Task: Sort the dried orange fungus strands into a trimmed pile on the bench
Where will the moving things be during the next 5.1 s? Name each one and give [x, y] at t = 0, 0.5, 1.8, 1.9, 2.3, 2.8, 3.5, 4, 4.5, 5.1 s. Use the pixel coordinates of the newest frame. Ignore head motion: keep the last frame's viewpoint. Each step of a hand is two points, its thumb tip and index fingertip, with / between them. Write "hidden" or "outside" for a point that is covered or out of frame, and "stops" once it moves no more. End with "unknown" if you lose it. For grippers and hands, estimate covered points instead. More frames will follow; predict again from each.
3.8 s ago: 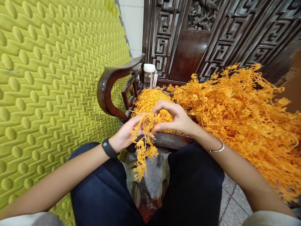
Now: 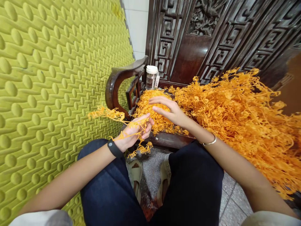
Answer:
branching orange sprig: [127, 127] [131, 127] [114, 119] [114, 118] [124, 115] [123, 126] [123, 129] [137, 134] [143, 136] [141, 138]
left hand: [149, 122]/[153, 121] [153, 121]/[152, 130] [151, 115]/[151, 123] [151, 114]/[151, 121] [155, 112]/[153, 121] [151, 120]/[154, 131] [151, 116]/[156, 132] [167, 140]/[163, 157] [157, 130]/[156, 122] [155, 122]/[153, 127]
right hand: [153, 111]/[148, 105] [149, 119]/[149, 120] [157, 103]/[160, 107] [158, 102]/[162, 105] [169, 94]/[173, 98] [192, 83]/[191, 85] [160, 106]/[158, 99] [148, 117]/[144, 111] [153, 123]/[164, 121] [152, 119]/[155, 120]

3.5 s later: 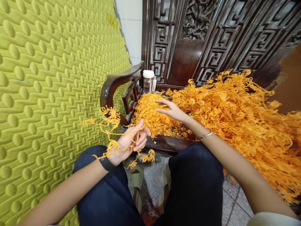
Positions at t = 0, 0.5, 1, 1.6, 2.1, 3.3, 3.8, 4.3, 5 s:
branching orange sprig: [118, 135] [132, 139] [138, 142] [137, 144] [133, 145] [133, 152] [134, 152] [136, 152] [137, 145]
left hand: [145, 121]/[151, 137] [162, 145]/[159, 162] [152, 135]/[151, 126] [150, 126]/[149, 132] [147, 120]/[145, 127] [148, 124]/[145, 130] [152, 131]/[149, 139] [155, 128]/[151, 139] [151, 128]/[146, 133]
right hand: [156, 110]/[154, 103] [142, 122]/[138, 117] [147, 128]/[159, 126] [147, 124]/[150, 124] [147, 113]/[150, 116] [171, 88]/[173, 90] [158, 103]/[158, 100] [147, 122]/[147, 118] [150, 112]/[157, 110]

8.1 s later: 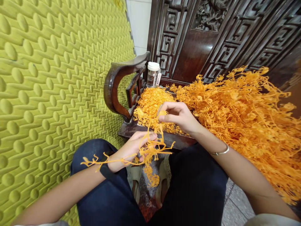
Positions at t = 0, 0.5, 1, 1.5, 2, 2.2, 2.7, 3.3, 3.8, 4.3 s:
branching orange sprig: [148, 152] [151, 144] [149, 153] [142, 157] [146, 152] [145, 149] [142, 155] [141, 147] [143, 176] [153, 161]
left hand: [160, 134]/[155, 145] [157, 134]/[154, 117] [154, 126]/[155, 132] [159, 132]/[149, 143] [156, 129]/[152, 138] [156, 129]/[150, 133] [157, 131]/[152, 140] [155, 123]/[149, 136] [164, 148]/[156, 164] [160, 141]/[161, 146]
right hand: [157, 120]/[162, 120] [157, 130]/[158, 124] [155, 125]/[156, 125] [154, 119]/[162, 125] [154, 127]/[159, 129] [155, 126]/[156, 125] [153, 121]/[154, 122] [154, 113]/[157, 117] [186, 85]/[188, 88] [173, 97]/[173, 92]

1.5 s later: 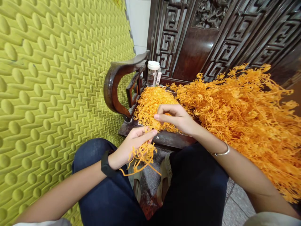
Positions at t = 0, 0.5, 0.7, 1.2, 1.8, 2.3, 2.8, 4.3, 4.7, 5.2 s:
branching orange sprig: [142, 156] [146, 151] [145, 148] [143, 154] [141, 146] [144, 174] [153, 160] [144, 155] [142, 150] [144, 157]
left hand: [159, 131]/[149, 142] [156, 128]/[153, 137] [156, 128]/[150, 132] [158, 130]/[152, 139] [155, 122]/[149, 135] [164, 147]/[156, 163] [160, 140]/[161, 145] [154, 134]/[154, 140] [154, 130]/[152, 135] unknown
right hand: [153, 118]/[162, 123] [154, 126]/[159, 128] [155, 125]/[156, 124] [153, 120]/[154, 121] [154, 112]/[157, 116] [186, 84]/[188, 86] [173, 95]/[173, 91] [152, 119]/[154, 122] [153, 109]/[159, 115] [198, 75]/[193, 86]

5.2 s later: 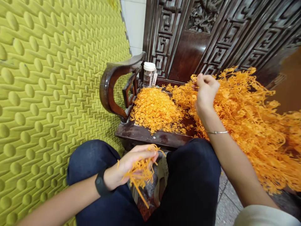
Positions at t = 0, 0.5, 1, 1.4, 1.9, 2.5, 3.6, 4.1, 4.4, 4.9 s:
branching orange sprig: [141, 156] [143, 162] [149, 159] [152, 150] [150, 146] [149, 147] [140, 153] [140, 150] [138, 145] [137, 155]
right hand: [191, 77]/[188, 87] [167, 93]/[170, 88] [164, 100]/[164, 88] [165, 104]/[162, 103] [168, 139]/[158, 136] [153, 142]/[153, 137] [151, 125]/[154, 119] [153, 114]/[160, 108] [149, 125]/[151, 116] [160, 110]/[170, 103]

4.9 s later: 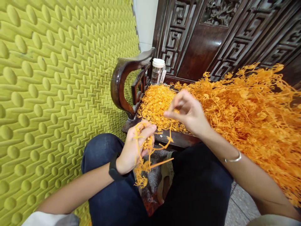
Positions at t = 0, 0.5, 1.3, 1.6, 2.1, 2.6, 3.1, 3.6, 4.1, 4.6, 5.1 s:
branching orange sprig: [147, 153] [153, 145] [158, 141] [159, 143] [158, 140] [157, 142] [156, 147] [158, 162] [161, 145] [159, 142] [158, 140]
left hand: [156, 128]/[149, 137] [156, 130]/[154, 131] [163, 137]/[161, 122] [160, 133]/[159, 127] [161, 134]/[155, 127] [159, 131]/[157, 134] [160, 125]/[157, 130] [161, 137]/[158, 145] [160, 133]/[159, 132] [157, 132]/[156, 125] [157, 132]/[155, 124]
right hand: [172, 108]/[182, 101] [181, 95]/[182, 86] [176, 119]/[171, 118] [161, 135]/[160, 127] [164, 125]/[164, 126] [159, 131]/[159, 129] [160, 120]/[164, 119] [191, 89]/[193, 89] [176, 96]/[174, 89] [171, 114]/[171, 120] [161, 138]/[163, 130]

